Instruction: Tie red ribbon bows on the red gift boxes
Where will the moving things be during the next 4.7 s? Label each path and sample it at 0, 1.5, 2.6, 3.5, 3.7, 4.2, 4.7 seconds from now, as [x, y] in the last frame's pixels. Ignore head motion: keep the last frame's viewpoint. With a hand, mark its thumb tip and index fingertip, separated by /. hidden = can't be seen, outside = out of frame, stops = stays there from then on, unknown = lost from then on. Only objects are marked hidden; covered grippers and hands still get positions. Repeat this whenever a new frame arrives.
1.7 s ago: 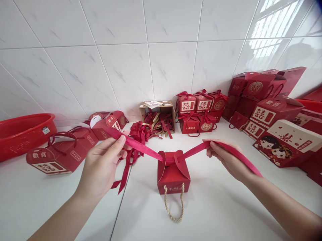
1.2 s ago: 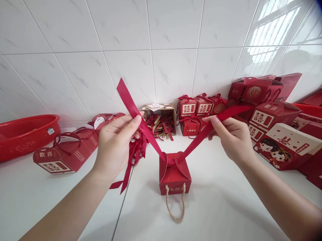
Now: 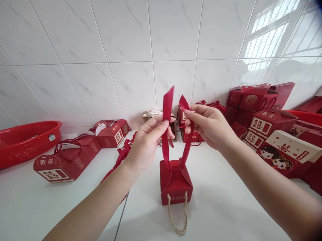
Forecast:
small red gift box with gold rope handle: [176, 183] [176, 183] [176, 180] [179, 184] [176, 181] [179, 183] [181, 203]
red satin ribbon: [175, 165] [174, 172] [175, 172] [177, 170] [176, 170] [181, 172] [185, 191]
right hand: [185, 110]/[182, 113] [225, 167]/[221, 164] [184, 170]/[183, 157] [181, 168]/[181, 173] [173, 171]/[174, 176] [184, 178]/[184, 181] [191, 204]/[191, 203]

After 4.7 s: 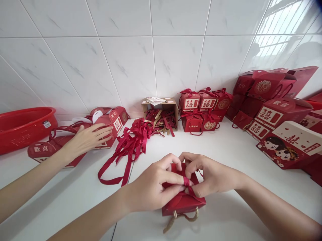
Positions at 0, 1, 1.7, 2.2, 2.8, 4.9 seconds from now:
small red gift box with gold rope handle: [182, 194] [180, 183] [180, 178] [195, 170] [224, 122] [215, 119]
red satin ribbon: [186, 182] [179, 175] [179, 170] [187, 155] [222, 114] hidden
left hand: [180, 185]/[188, 194] [161, 173]/[161, 176] [169, 160]/[159, 165] [162, 155]/[164, 150] [166, 164]/[168, 160] [110, 123]/[77, 115]
right hand: [192, 194]/[192, 194] [197, 183]/[201, 184] [197, 177]/[202, 185] [197, 177]/[190, 158] [221, 116]/[226, 114] [206, 110]/[204, 111]

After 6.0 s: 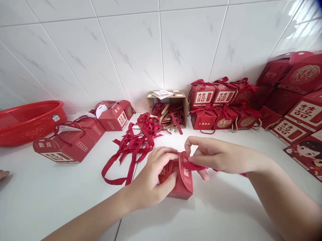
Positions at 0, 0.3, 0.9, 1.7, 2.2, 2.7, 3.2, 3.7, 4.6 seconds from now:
red gift box with printed rounded flaps: [178, 177] [178, 177] [177, 177] [174, 177] [174, 176] [179, 179] [182, 183] [183, 184] [184, 188]
red satin ribbon: [201, 167] [192, 166] [188, 165] [201, 176] [223, 184] [195, 187] [196, 187] [188, 173] [195, 175]
left hand: [174, 174]/[183, 164] [176, 169]/[183, 168] [177, 167]/[181, 171] [168, 165]/[166, 146] [161, 160]/[161, 153] [162, 152]/[163, 148] [165, 159]/[166, 151] [154, 157]/[150, 166] [173, 169]/[156, 180]
right hand: [192, 160]/[190, 161] [187, 163]/[187, 163] [187, 167]/[185, 163] [193, 134]/[195, 145] [221, 144]/[223, 162] [176, 157]/[183, 170] [174, 157]/[182, 171] [184, 145]/[184, 150] [211, 168]/[214, 172]

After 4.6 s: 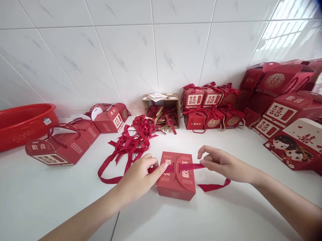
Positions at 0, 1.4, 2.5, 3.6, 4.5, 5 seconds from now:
red gift box with printed rounded flaps: [176, 176] [180, 185] [181, 190] stops
red satin ribbon: [186, 167] [180, 171] [182, 183] [183, 180] [182, 146] [177, 144]
left hand: [167, 162]/[151, 173] [147, 164]/[146, 161] [121, 102]/[134, 112] [154, 56]/[165, 92] [171, 134]/[178, 121] [165, 135]/[174, 124]
right hand: [199, 160]/[203, 164] [213, 163]/[207, 156] [232, 110]/[229, 106] [228, 81]/[227, 90] [204, 142]/[190, 148] [207, 151]/[191, 150]

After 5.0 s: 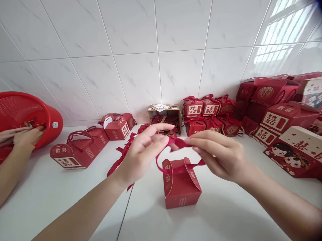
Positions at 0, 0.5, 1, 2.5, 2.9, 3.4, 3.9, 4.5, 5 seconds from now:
red gift box with printed rounded flaps: [181, 183] [181, 183] [180, 182] [182, 176] [177, 172] [173, 168] [172, 171] [172, 173] [170, 170]
red satin ribbon: [176, 144] [178, 171] [178, 170] [180, 163] [182, 159] [174, 159] [173, 162] [172, 164] [172, 161]
left hand: [167, 136]/[174, 129] [119, 183]/[128, 178] [166, 171]/[159, 173] [173, 164]/[180, 166] [171, 165]/[182, 160] [161, 154]/[163, 161] [170, 159]/[162, 168] [166, 156]/[158, 165] [164, 154]/[158, 161]

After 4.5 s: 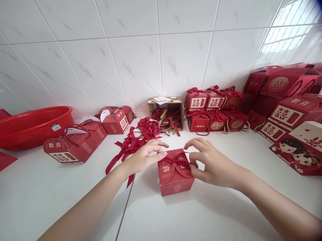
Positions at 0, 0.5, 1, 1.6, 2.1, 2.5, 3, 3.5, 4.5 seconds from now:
red gift box with printed rounded flaps: [176, 173] [173, 169] [178, 170] [179, 167] [179, 167] [179, 166] [192, 168] [193, 144] [194, 105]
red satin ribbon: [175, 161] [174, 158] [180, 158] [176, 154] [170, 152] [170, 152] [190, 157] [191, 133] [194, 95]
left hand: [167, 152]/[159, 162] [166, 150]/[158, 158] [168, 152]/[167, 147] [170, 153]/[165, 157] [164, 156]/[163, 161] [164, 156]/[163, 161] [172, 166]/[172, 163] [174, 173]/[175, 161] [175, 173]/[179, 171]
right hand: [193, 165]/[199, 172] [194, 168]/[198, 173] [188, 176]/[181, 151] [184, 180]/[176, 156] [183, 177]/[175, 157] [184, 177]/[176, 158] [196, 188]/[206, 144] unknown

